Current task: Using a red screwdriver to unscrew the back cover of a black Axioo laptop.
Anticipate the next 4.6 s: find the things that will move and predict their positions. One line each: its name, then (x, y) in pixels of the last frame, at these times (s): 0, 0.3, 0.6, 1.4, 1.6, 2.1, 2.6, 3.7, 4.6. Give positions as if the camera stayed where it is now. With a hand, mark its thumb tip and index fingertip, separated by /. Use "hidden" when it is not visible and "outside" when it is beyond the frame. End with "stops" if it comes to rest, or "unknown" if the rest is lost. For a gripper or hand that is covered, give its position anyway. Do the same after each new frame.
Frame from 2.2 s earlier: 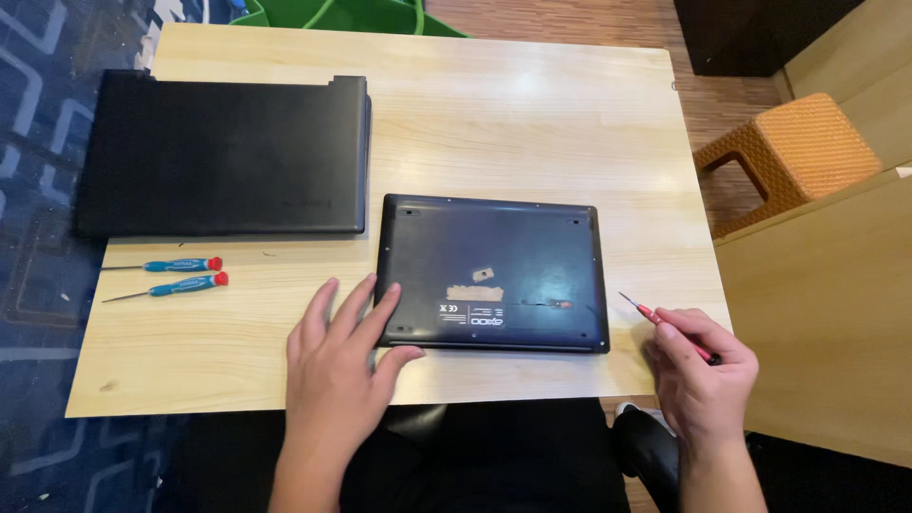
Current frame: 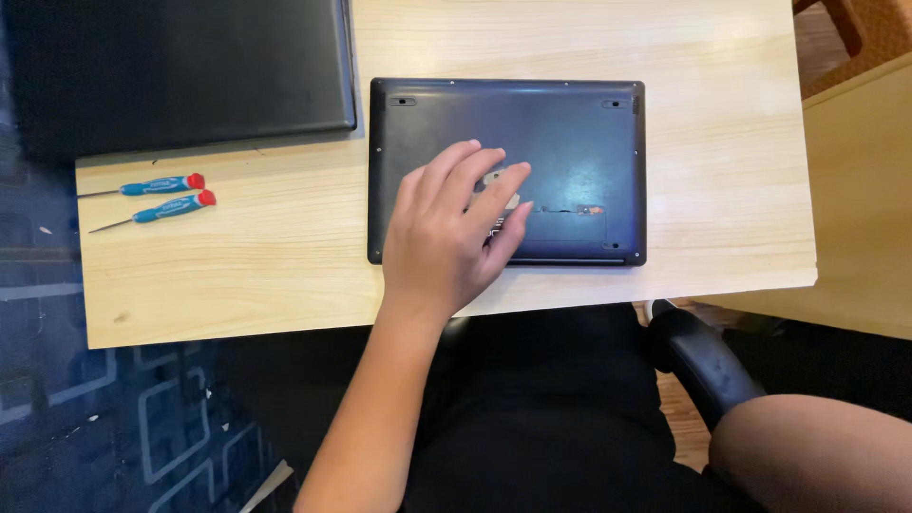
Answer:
red screwdriver: hidden hidden (710, 206) (663, 196) (662, 196) (633, 204) (607, 211) (612, 201) (611, 202)
left hand: (521, 199)/(521, 172) (565, 248)/(534, 191) (567, 262)/(560, 202) (566, 262)/(539, 174) (566, 265)/(540, 178) (564, 267)/(537, 177) (558, 273)/(535, 179) (558, 273)/(530, 180) (557, 275)/(528, 183)

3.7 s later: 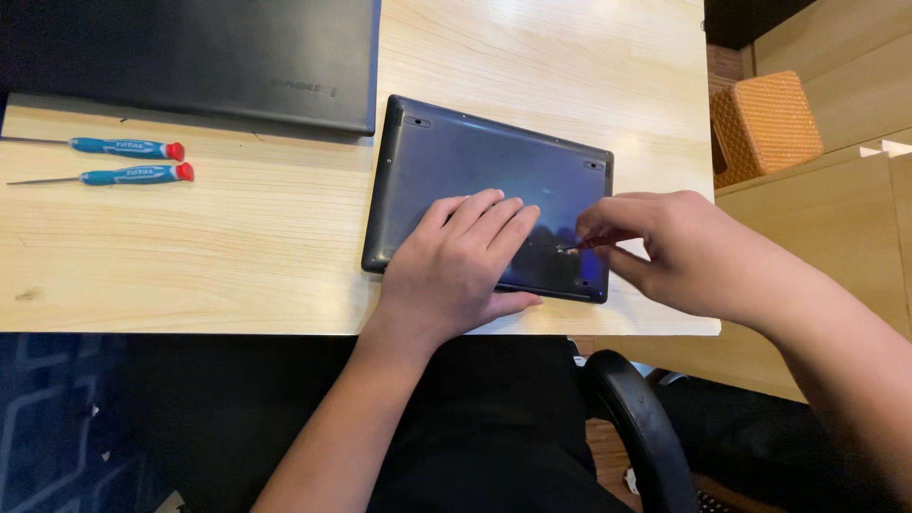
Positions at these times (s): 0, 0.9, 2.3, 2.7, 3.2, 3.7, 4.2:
red screwdriver: (596, 242) (590, 244) (680, 217) (691, 208) stops
left hand: (535, 301)/(531, 213) (535, 303)/(528, 215) (557, 251)/(555, 246) (541, 235)/(555, 262) (539, 204)/(548, 209) (465, 85)/(462, 81) (434, 43)/(449, 39)
right hand: (597, 255)/(583, 244) (592, 226)/(596, 226) (677, 205)/(686, 207) (696, 198)/(709, 195) stops

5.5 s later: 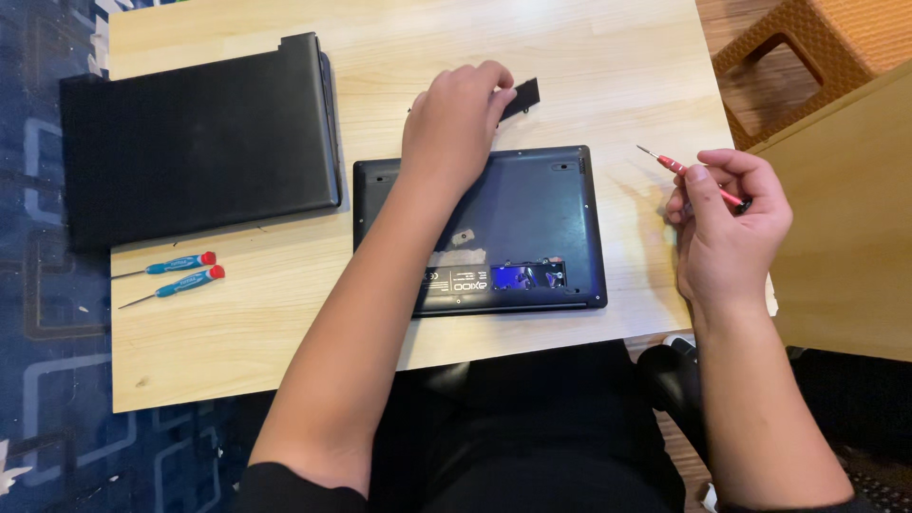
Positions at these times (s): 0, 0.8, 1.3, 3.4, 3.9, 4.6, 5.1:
red screwdriver: (693, 177) (693, 183) (657, 209) hidden hidden (794, 301) (701, 269)
left hand: (507, 92)/(502, 94) (426, 261)/(413, 220) (470, 336)/(430, 240) (472, 327)/(433, 239) stops
right hand: (694, 164)/(706, 161) (679, 177)/(691, 172) (636, 203)/(646, 205) unknown

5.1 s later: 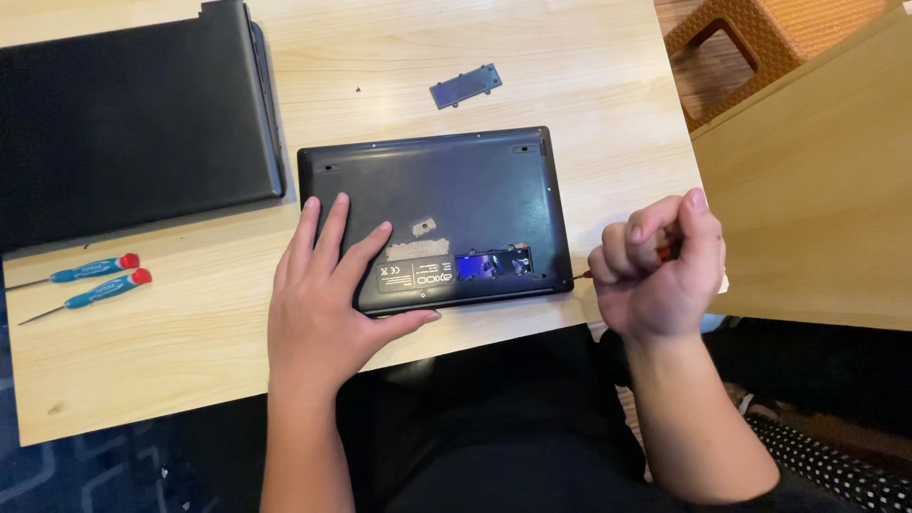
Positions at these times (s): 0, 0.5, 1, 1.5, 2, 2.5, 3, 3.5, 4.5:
red screwdriver: (658, 254) (620, 270) (624, 274) (621, 281) (628, 276) (634, 282) (639, 283) stops
right hand: (696, 197)/(644, 246) (682, 222)/(624, 257) (658, 234)/(604, 251) (581, 288)/(575, 250) (579, 285)/(586, 257) (589, 286)/(597, 261) (589, 269)/(599, 277) (596, 278)/(609, 272) (605, 279)/(631, 288)

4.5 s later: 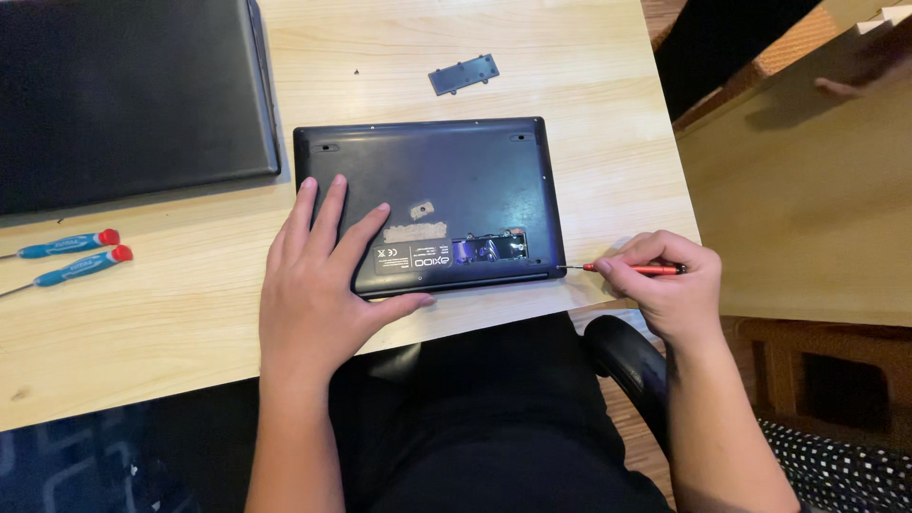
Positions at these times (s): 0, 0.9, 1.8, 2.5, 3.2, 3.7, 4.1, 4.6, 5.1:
red screwdriver: (636, 269) (639, 251) (499, 281) hidden hidden hidden hidden hidden (380, 294)
left hand: (429, 301)/(386, 211) (438, 303)/(388, 213) (421, 307)/(387, 232) (420, 307)/(383, 235) (420, 310)/(383, 237) (421, 307)/(384, 235) (420, 311)/(382, 236) (412, 319)/(371, 229) (352, 329)/(308, 271)
right hand: (597, 266)/(623, 274) (616, 249)/(633, 250) (463, 293)/(491, 299) (438, 274)/(503, 284) (497, 261)/(488, 273) (505, 269)/(511, 287) (482, 265)/(506, 292) (491, 267)/(467, 280) (382, 313)/(365, 299)

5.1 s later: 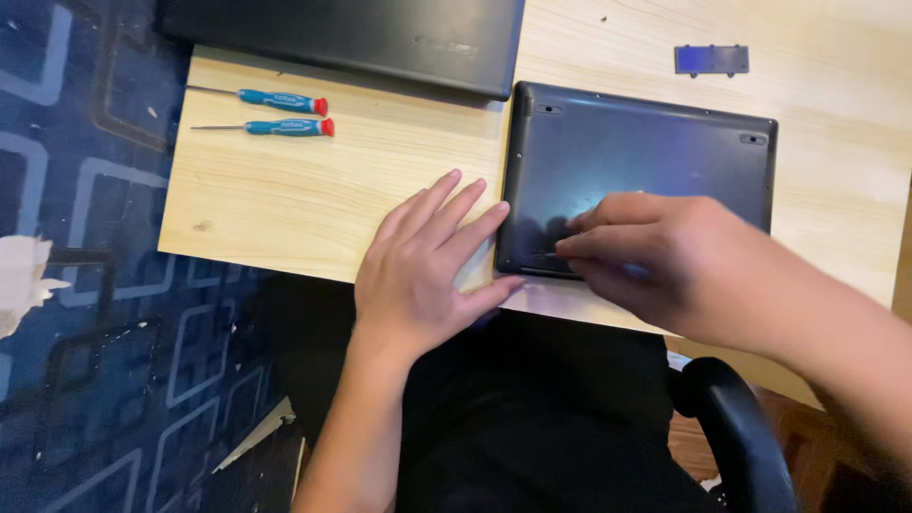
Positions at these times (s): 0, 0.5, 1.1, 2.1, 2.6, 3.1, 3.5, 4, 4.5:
left hand: (520, 281)/(503, 210) (514, 274)/(502, 212) (511, 277)/(495, 216) (514, 279)/(488, 221) (519, 279)/(492, 219) (519, 277)/(501, 205) stops
right hand: (581, 279)/(563, 258) (553, 282)/(533, 263) (550, 261)/(551, 297) (527, 266)/(501, 256) (530, 264)/(496, 253) (533, 255)/(499, 221) (526, 252)/(521, 222) (544, 265)/(510, 225) (521, 263)/(510, 216)

